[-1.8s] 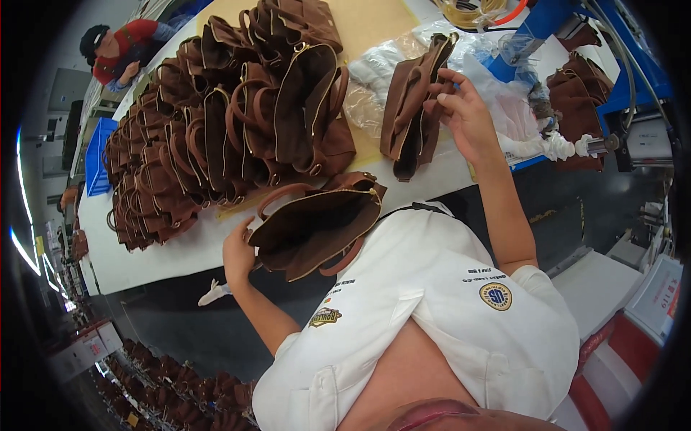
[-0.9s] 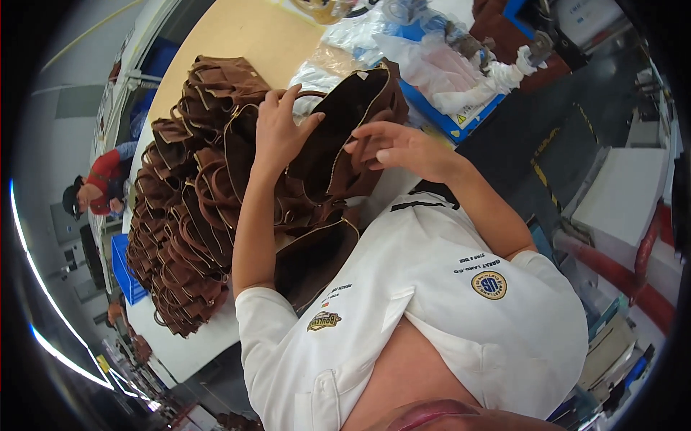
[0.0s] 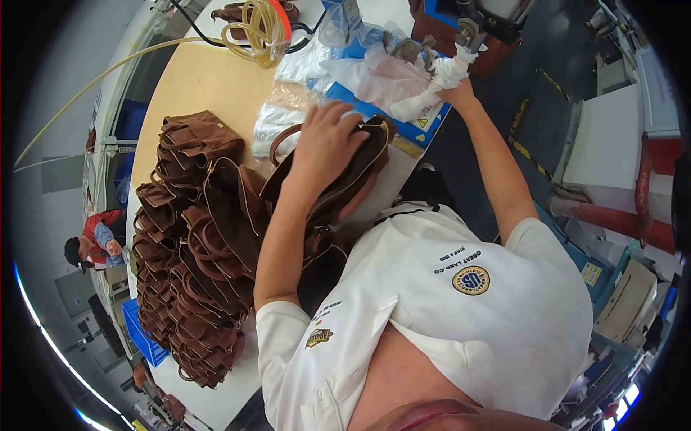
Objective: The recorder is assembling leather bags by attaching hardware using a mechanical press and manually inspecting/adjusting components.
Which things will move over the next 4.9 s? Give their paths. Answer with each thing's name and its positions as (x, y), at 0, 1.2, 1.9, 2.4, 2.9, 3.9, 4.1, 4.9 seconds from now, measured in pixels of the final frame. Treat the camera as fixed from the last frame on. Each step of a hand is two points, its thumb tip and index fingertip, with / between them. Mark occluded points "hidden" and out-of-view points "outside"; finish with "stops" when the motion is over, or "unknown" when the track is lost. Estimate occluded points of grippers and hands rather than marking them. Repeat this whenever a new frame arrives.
brown leather handbag with zipper: (343, 175) (318, 178) (318, 185) (320, 176) (320, 176) (319, 175) (320, 174) (326, 177)
left hand: (362, 134)/(360, 118) (365, 139)/(370, 132) (360, 143)/(364, 138) (371, 138)/(375, 131) unknown
right hand: (431, 82)/(432, 68) (403, 82)/(402, 74) (402, 63)/(406, 57) (406, 47)/(408, 45) (412, 54)/(411, 52) (410, 94)/(410, 92) stops

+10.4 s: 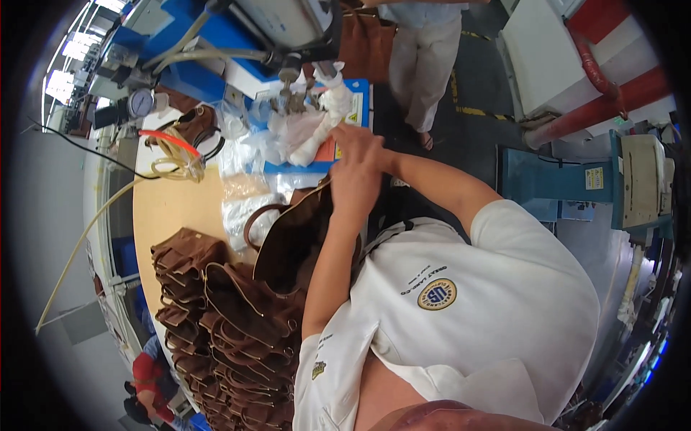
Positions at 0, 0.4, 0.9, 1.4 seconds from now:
left hand: (375, 175)/(374, 141) (398, 208)/(395, 191) (402, 218)/(399, 207) (317, 189)/(311, 186)
right hand: (336, 149)/(332, 140) (343, 142)/(341, 139) (338, 139)/(335, 137) (344, 126)/(340, 121)

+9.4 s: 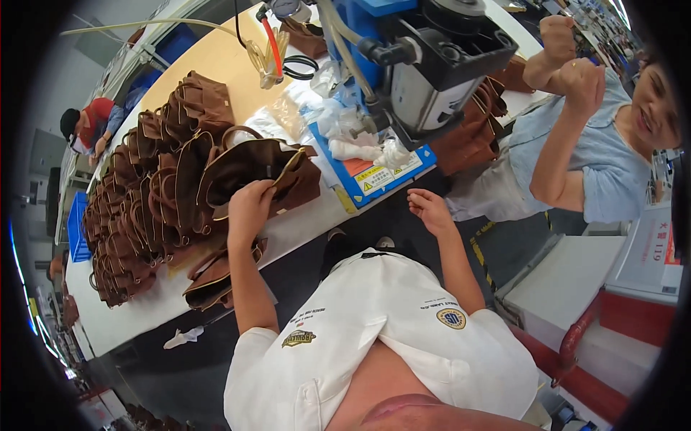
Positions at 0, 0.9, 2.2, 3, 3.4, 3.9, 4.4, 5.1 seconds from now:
brown leather handbag with zipper: (262, 178) (263, 182) (283, 189) (282, 186) (284, 186) (284, 189) stops
left hand: (272, 188)/(272, 184) (262, 188)/(257, 184) (324, 200)/(327, 194) (322, 201)/(325, 191) (320, 191)/(323, 178) (341, 184)/(346, 167) (341, 175)/(344, 166) (342, 175)/(342, 164)
right hand: (413, 195)/(408, 191) (390, 194)/(385, 188) outside outside outside (475, 68)/(472, 66) (362, 191)/(364, 185) (359, 174)/(357, 173)

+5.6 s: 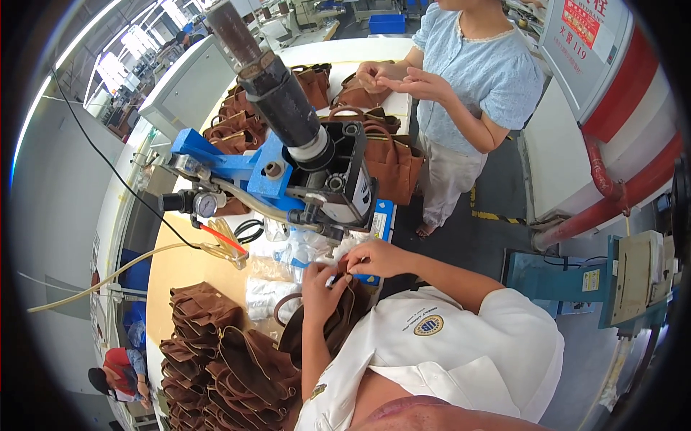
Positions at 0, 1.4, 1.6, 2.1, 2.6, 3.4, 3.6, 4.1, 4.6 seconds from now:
brown leather handbag with zipper: (329, 318) (327, 320) (329, 317) (331, 326) (354, 305) (367, 290) stops
left hand: (344, 277)/(336, 270) (341, 278)/(342, 275) (333, 278)/(339, 278) (348, 288)/(349, 282) (365, 266)/(364, 273) (366, 231)/(374, 232) (369, 231)/(375, 234) (374, 226)/(378, 227) (374, 248)/(371, 235)
right hand: (354, 271)/(352, 268) (344, 278)/(342, 273) (343, 284)/(342, 280) (347, 282)/(347, 273) (367, 248)/(365, 251) (366, 205)/(364, 213) (369, 204)/(367, 211) (375, 200)/(372, 201) (379, 206)/(378, 210)

